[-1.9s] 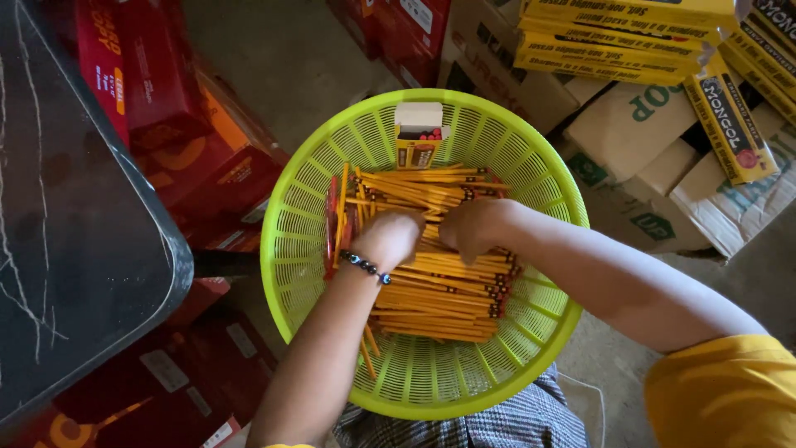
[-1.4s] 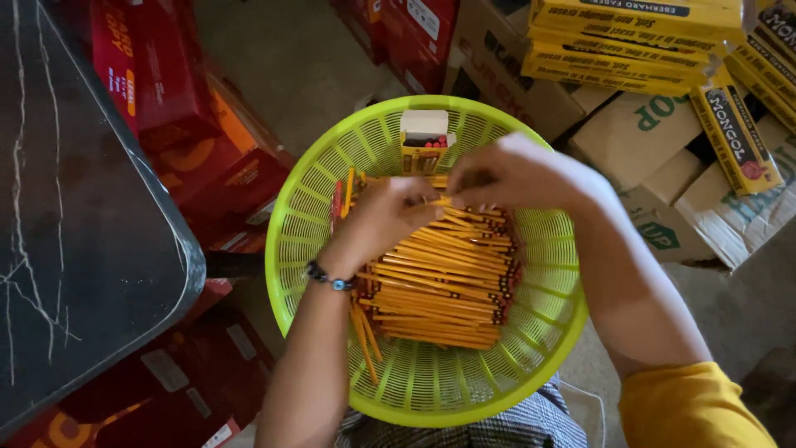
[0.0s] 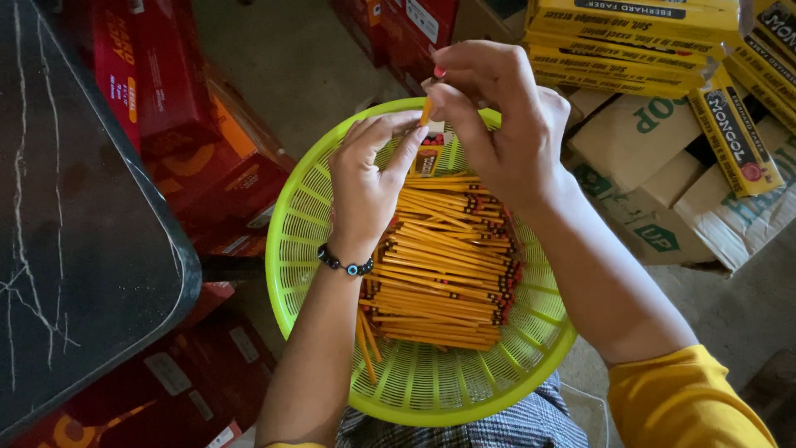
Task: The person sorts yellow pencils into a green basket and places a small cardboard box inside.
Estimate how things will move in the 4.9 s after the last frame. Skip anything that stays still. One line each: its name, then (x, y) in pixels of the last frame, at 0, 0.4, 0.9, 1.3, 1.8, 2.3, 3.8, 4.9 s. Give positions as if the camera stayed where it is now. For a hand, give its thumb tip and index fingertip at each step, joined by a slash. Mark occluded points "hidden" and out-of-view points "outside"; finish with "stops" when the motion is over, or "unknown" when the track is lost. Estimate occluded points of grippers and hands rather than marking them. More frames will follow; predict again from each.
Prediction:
yellow pencil with pink eraser: (428, 108) (426, 118) (425, 145) hidden hidden hidden hidden hidden
yellow pencil with pink eraser: hidden hidden hidden hidden hidden hidden (451, 224) (434, 95)
left hand: (423, 135)/(422, 116) (424, 134)/(420, 119) (423, 149)/(420, 141) (416, 170)/(413, 157) (417, 170)/(426, 152) (431, 162)/(424, 155) (427, 242)/(431, 237) (428, 116)/(424, 101)
right hand: (441, 84)/(458, 60) (435, 100)/(440, 85) (433, 136)/(432, 126) (421, 161)/(424, 149) (444, 154)/(446, 146) (465, 200)/(459, 190) (479, 215)/(472, 204) (467, 66)/(473, 72)

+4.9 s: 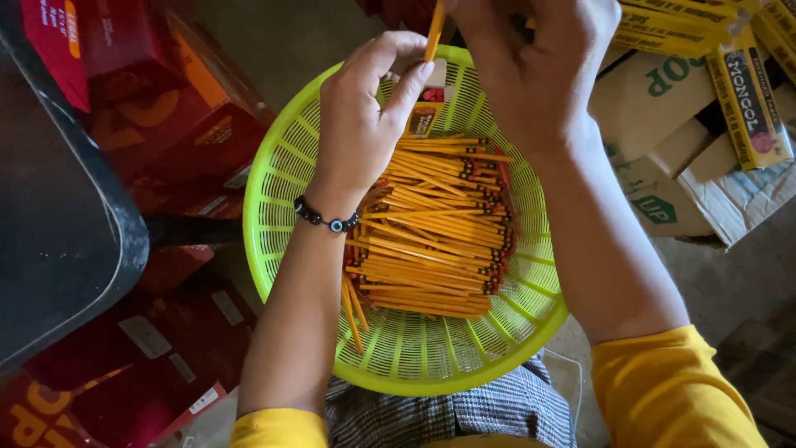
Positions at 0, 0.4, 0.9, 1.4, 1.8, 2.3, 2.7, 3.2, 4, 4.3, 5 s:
yellow pencil with pink eraser: (434, 35) (423, 66) (421, 97) (422, 102) (422, 103) hidden hidden hidden hidden hidden hidden
left hand: (426, 63)/(422, 44) (424, 81)/(415, 66) (416, 104)/(415, 87) (412, 113)/(415, 85) (412, 109)/(409, 93) (401, 106)/(403, 82) (400, 115)/(410, 86) (405, 105)/(411, 71) (430, 199)/(433, 199) (423, 207)/(428, 206) (437, 149)/(447, 131)
right hand: outside/(483, 6) (434, 39)/(440, 21) (429, 90)/(438, 81) (430, 100)/(430, 88) (431, 99)/(434, 86) (430, 98)/(442, 86) (440, 96)/(442, 90) (452, 83)/(452, 72) (472, 201)/(471, 199) (480, 219)/(475, 208) (470, 79)/(481, 49)

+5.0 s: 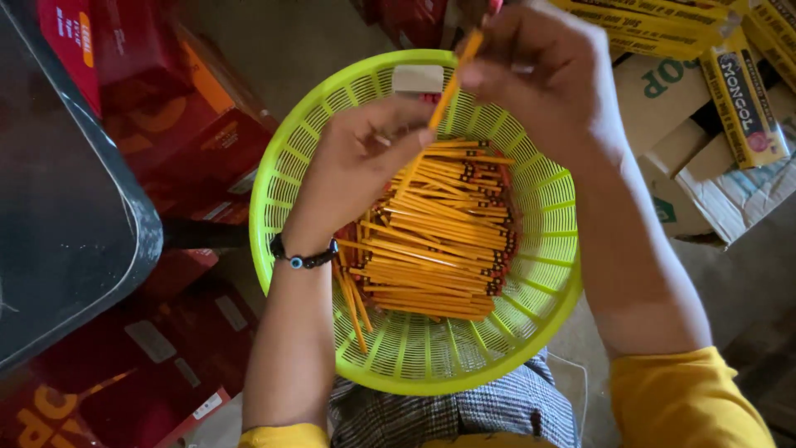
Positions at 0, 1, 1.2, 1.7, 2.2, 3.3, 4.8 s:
yellow pencil with pink eraser: (445, 100) (421, 45) (415, 55) (409, 87) (409, 95) hidden hidden
left hand: (431, 146)/(441, 129) (415, 78)/(404, 54) (409, 86)/(397, 72) (400, 106)/(395, 81) (405, 107)/(402, 84) (409, 109)/(407, 87) (414, 175)/(418, 174)
right hand: (462, 77)/(471, 48) (434, 30)/outside (431, 39)/(450, 1) (426, 76)/(428, 67) (424, 95)/(424, 83) (429, 107)/(431, 89) (451, 191)/(454, 187)

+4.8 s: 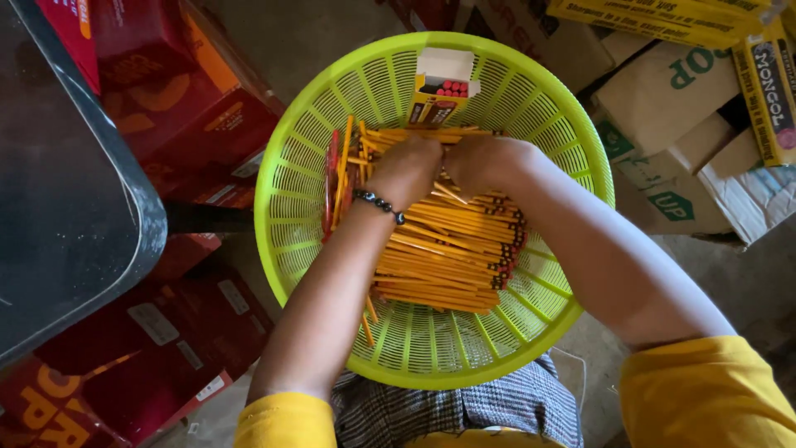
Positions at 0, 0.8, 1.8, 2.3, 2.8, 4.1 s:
yellow pencil with pink eraser: hidden (450, 113) (502, 24) (389, 80) (417, 86) (438, 85)
left hand: (425, 166)/(429, 165) (455, 122)/(457, 105) (391, 76)/(382, 67) (378, 81)/(345, 58) (420, 94)/(407, 62) (432, 95)/(440, 61)
right hand: (462, 184)/(465, 180) (462, 97)/(472, 78) outside (462, 102)/(463, 78) (448, 99)/(446, 78) (451, 102)/(449, 80)

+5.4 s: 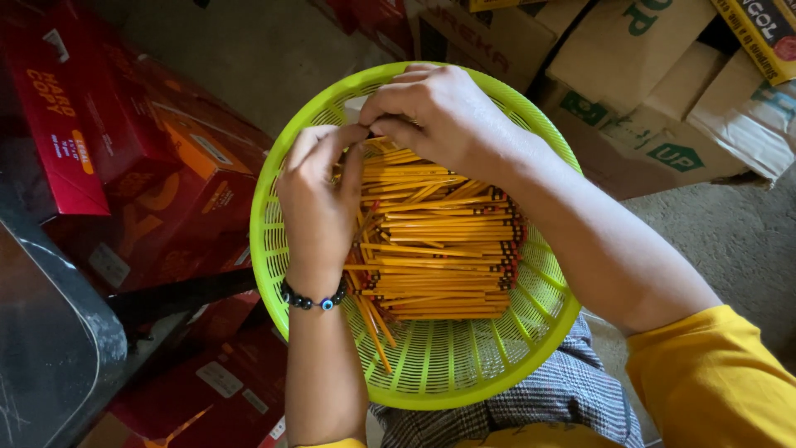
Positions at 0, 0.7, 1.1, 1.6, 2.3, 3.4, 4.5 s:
left hand: (357, 146)/(357, 129) (408, 204)/(409, 188) (408, 195)/(406, 193) (414, 204)/(411, 193) (381, 169)/(368, 155) (360, 150)/(343, 125) (368, 139)/(356, 120)
right hand: (378, 136)/(370, 117) (398, 174)/(410, 168) (451, 187)/(452, 190) (441, 197)/(430, 197) (377, 166)/(383, 135) (364, 144)/(363, 120) (367, 128)/(368, 114)

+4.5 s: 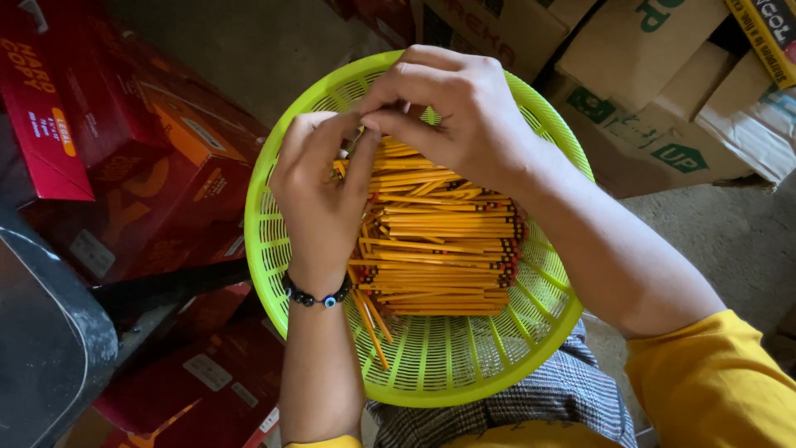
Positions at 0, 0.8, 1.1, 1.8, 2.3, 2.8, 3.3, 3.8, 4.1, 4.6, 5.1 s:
yellow pencil with pink eraser: hidden hidden hidden hidden hidden (417, 219) (429, 129) (447, 92) (417, 117) (387, 104) (350, 83)
left hand: (371, 133)/(359, 112) (361, 125)/(357, 114) (368, 129)/(358, 112) (406, 214)/(411, 200) (407, 211)/(404, 202) (408, 221)/(408, 215) (372, 167)/(383, 147) (387, 134)/(385, 104) (376, 132)/(372, 110) (362, 130)/(357, 103) (363, 120)/(353, 96)
right hand: (371, 121)/(373, 107) (373, 116)/(380, 99) (387, 120)/(384, 100) (432, 204)/(423, 202) (444, 201)/(447, 203) (439, 224)/(445, 216) (439, 136)/(441, 102) (426, 88)/(452, 74) (382, 119)/(402, 88) (360, 111)/(372, 73) (369, 91)/(355, 36)

